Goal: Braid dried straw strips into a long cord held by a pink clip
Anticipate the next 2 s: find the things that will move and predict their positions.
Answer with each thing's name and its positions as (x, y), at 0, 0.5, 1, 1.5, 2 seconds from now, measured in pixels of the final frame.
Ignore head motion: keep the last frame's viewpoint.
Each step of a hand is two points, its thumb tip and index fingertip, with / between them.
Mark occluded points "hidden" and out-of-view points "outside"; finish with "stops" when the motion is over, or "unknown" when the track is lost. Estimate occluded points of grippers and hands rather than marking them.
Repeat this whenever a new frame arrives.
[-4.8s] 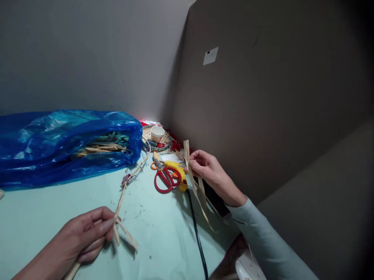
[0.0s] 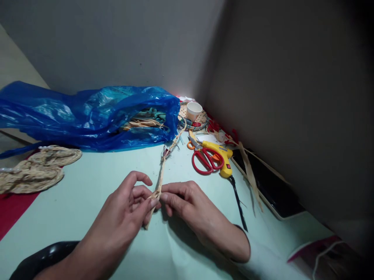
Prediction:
left hand: (158, 193)/(150, 187) (158, 197)/(152, 207) (146, 229)/(171, 205) (166, 197)/(169, 197) (171, 197)/(170, 200)
right hand: (162, 196)/(162, 218) (162, 194)/(157, 209) (163, 194)/(173, 216) (165, 194)/(159, 215) (171, 201)/(166, 215)

